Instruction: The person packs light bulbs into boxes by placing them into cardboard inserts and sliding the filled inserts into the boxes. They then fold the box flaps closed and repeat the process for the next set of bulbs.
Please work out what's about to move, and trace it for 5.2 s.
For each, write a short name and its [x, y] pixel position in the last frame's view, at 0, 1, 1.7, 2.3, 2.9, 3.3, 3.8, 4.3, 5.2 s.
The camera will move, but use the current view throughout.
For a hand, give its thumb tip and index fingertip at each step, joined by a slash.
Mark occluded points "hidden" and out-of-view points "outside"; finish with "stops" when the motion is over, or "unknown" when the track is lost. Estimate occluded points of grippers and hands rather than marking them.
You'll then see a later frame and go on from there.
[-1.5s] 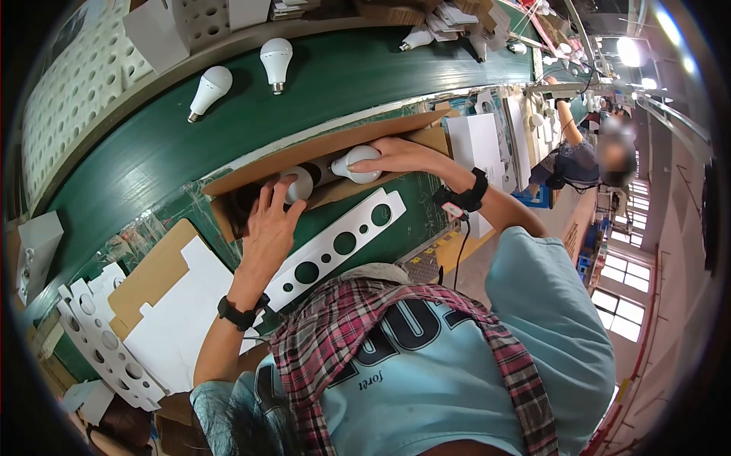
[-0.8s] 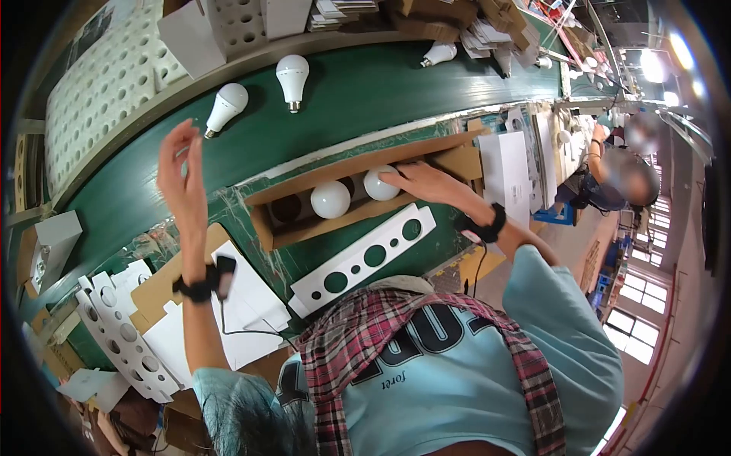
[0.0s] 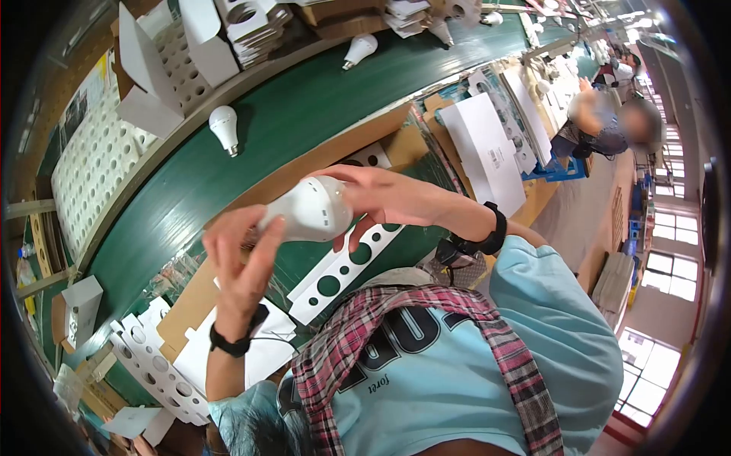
white light bulb: [306, 210] [372, 147] [378, 156] [383, 163] stops
white light bulb: [225, 128] [205, 142] [146, 217] [302, 251] [343, 209] [304, 208] stops
white light bulb: [360, 49] [360, 49] [360, 49] [360, 49] [360, 49] [360, 49] [360, 49] [264, 107] [447, 204]
white cardboard insert with holes: [343, 268] [343, 268] [343, 268] [343, 268] [343, 268] [343, 268] [343, 268] [343, 268] [355, 260]
left hand: [262, 235]/[281, 220] [216, 154]/[200, 154] [168, 222]/[154, 201] [336, 272]/[310, 219] [289, 244]/[296, 229] [282, 248]/[289, 238] [279, 250]/[289, 238] [284, 253]/[289, 235] [321, 313]/[312, 286]
right hand: [344, 199]/[308, 187] [388, 162]/[376, 132] [380, 186]/[384, 169] [358, 280]/[344, 232] [374, 223]/[372, 212] [319, 203]/[310, 197] [277, 94]/[264, 87] [282, 104]/[257, 96] [473, 248]/[457, 195]

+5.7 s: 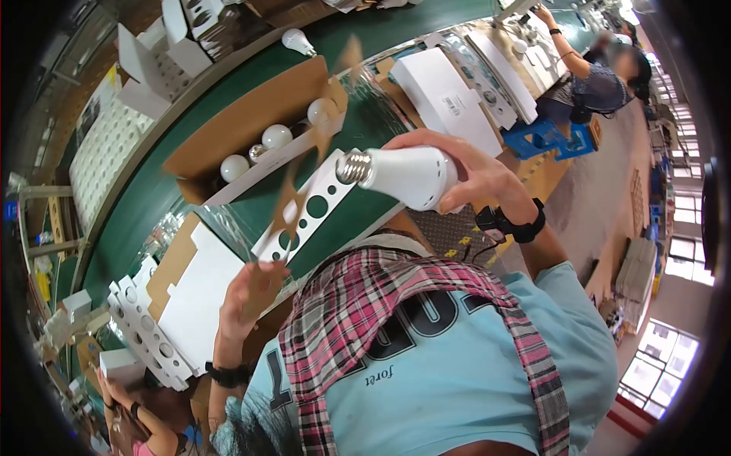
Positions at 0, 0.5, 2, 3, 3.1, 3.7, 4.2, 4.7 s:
white light bulb: [405, 174] [318, 211] [224, 175] [335, 203] [336, 203] [332, 203] [341, 208] [341, 203]
white light bulb: [298, 42] [298, 42] [337, 39] [398, 156] [399, 158] [412, 147] [395, 146] [396, 162]
white cardboard insert with holes: [306, 177] [266, 129] [228, 34] [367, 160] [368, 161] [362, 167] [356, 162] [363, 158]
left hand: [240, 289]/[272, 265] [276, 232]/[273, 193] [174, 170]/[179, 177] [330, 195]/[326, 190] [331, 197]/[327, 192] [330, 197]/[327, 190] [330, 189]/[324, 187] [330, 190]/[327, 186]
right hand: [438, 212]/[388, 150] [341, 242]/[305, 189] [332, 34]/[327, 36] [396, 158]/[394, 144] [404, 164]/[402, 153] [414, 142]/[416, 134] [396, 137]/[399, 132] [392, 166]/[392, 141]

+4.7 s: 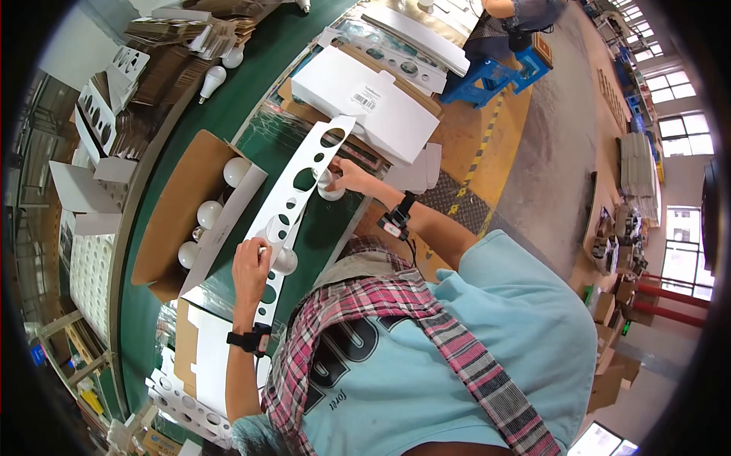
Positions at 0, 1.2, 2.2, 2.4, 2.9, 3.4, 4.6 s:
white light bulb: [281, 259] [256, 270] hidden hidden hidden hidden [104, 334]
white light bulb: [330, 185] [317, 196] [215, 191] [218, 196] [227, 196] [95, 286] [95, 286]
white cardboard insert with holes: [292, 198] [275, 229] [181, 237] [185, 239] [199, 234] [188, 240] [101, 304]
left hand: [268, 249]/[264, 246] [253, 268]/[246, 265] [170, 282]/[165, 279] [173, 283]/[168, 277] [180, 278]/[177, 265] [193, 267]/[183, 257] [117, 360]/[114, 357]
right hand: [327, 191]/[318, 165] [323, 190]/[317, 180] [207, 204]/[206, 195] [214, 206]/[210, 200] [228, 202]/[221, 196] [224, 209]/[215, 198] [115, 236]/[109, 235]

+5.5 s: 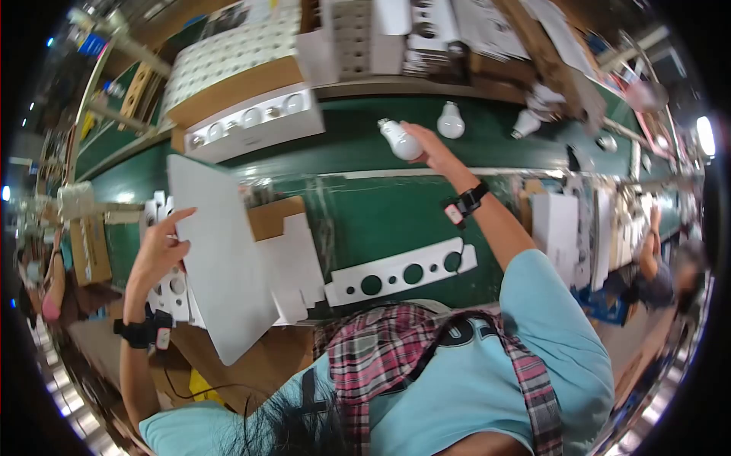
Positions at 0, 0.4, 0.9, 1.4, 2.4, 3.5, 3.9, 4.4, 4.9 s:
long cardboard box: [223, 256] [373, 194] [427, 181] [439, 191] [414, 193] [397, 205] stops
white light bulb: [400, 139] [517, 220] [528, 241] [482, 259] [379, 203] [360, 205] stops
white light bulb: [451, 120] [451, 120] [451, 120] [451, 120] [451, 120] [451, 120] [401, 104] [431, 174] [429, 228]
left hand: [182, 246]/[192, 210] [321, 184]/[313, 169] [384, 159]/[374, 156] [432, 264]/[434, 240] [366, 241]/[372, 231] [333, 245]/[343, 230] [344, 240]/[349, 226] [386, 216]/[383, 178] [401, 238]/[400, 209]
right hand: [405, 123]/[397, 128] [506, 198]/[481, 184] [525, 210]/[488, 205] [497, 264]/[455, 237] [384, 214]/[385, 188] [445, 100]/[435, 98] [400, 95]/[409, 106] [449, 190]/[446, 137] [449, 247]/[437, 205]

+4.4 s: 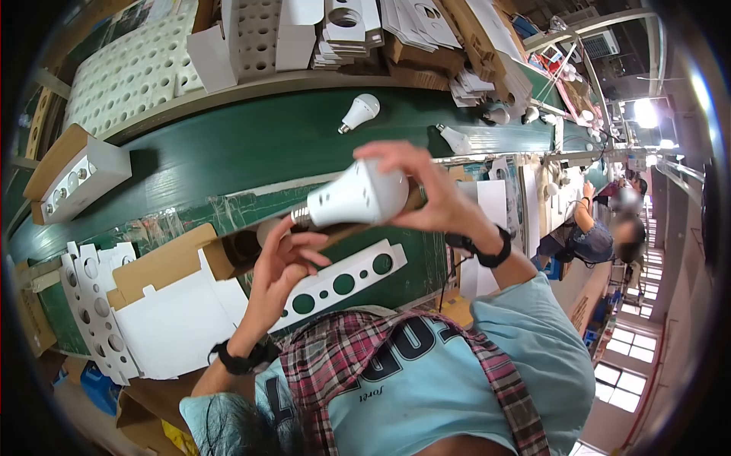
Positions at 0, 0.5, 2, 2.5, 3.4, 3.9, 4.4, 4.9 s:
white light bulb: [354, 196] [355, 244] hidden [333, 218] stops
white light bulb: [361, 112] [361, 112] [309, 123] [383, 250] [371, 202] [383, 200] stops
white light bulb: [455, 139] [455, 139] [455, 139] [455, 139] [455, 139] [455, 139] [405, 125] [389, 277]
left hand: [310, 266]/[299, 214] [330, 275]/[323, 242] [292, 264]/[310, 245] [345, 263]/[348, 229] [304, 259]/[308, 246] [302, 258]/[307, 246] [302, 263]/[310, 245] [266, 268]/[282, 254]
right hand: [381, 222]/[378, 165] [387, 279]/[366, 233] [312, 105]/[314, 116] [419, 272]/[401, 242] [372, 213]/[379, 200] [397, 127]/[401, 126] [394, 136]/[392, 124] [386, 264]/[387, 241]

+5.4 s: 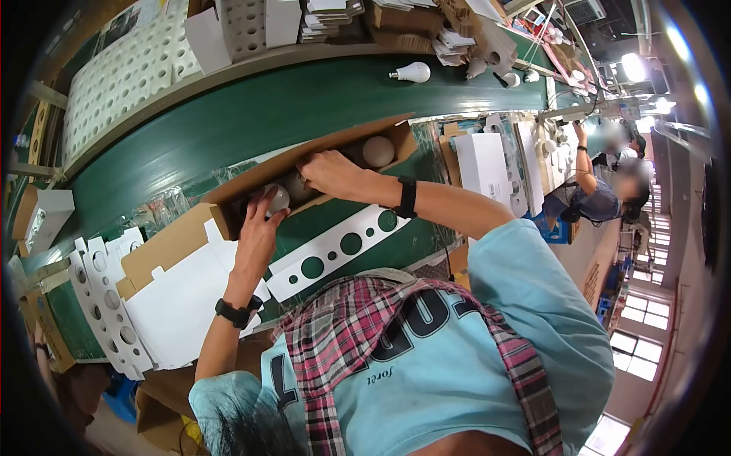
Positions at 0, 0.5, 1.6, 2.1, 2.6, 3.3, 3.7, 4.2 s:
white cardboard insert with holes: [339, 250] [346, 245] [367, 219] [442, 179] [450, 165] [457, 136] [420, 79] [377, 56]
white light bulb: [412, 73] [412, 73] [479, 197] [448, 277] [435, 273] [430, 240] [401, 216] [347, 223]
left hand: [268, 227]/[285, 211] [295, 283]/[301, 263] [325, 298]/[321, 273] [427, 274]/[427, 242] [448, 295]/[425, 247] [450, 260]/[441, 230] [396, 211]/[390, 189] [327, 199]/[298, 194]
right hand: [309, 184]/[314, 176] [421, 75]/[421, 71] [507, 215]/[489, 187] [477, 303]/[457, 270] [461, 304]/[443, 265] [448, 206]/[432, 250] [447, 169]/[424, 167] [407, 72]/[403, 65]

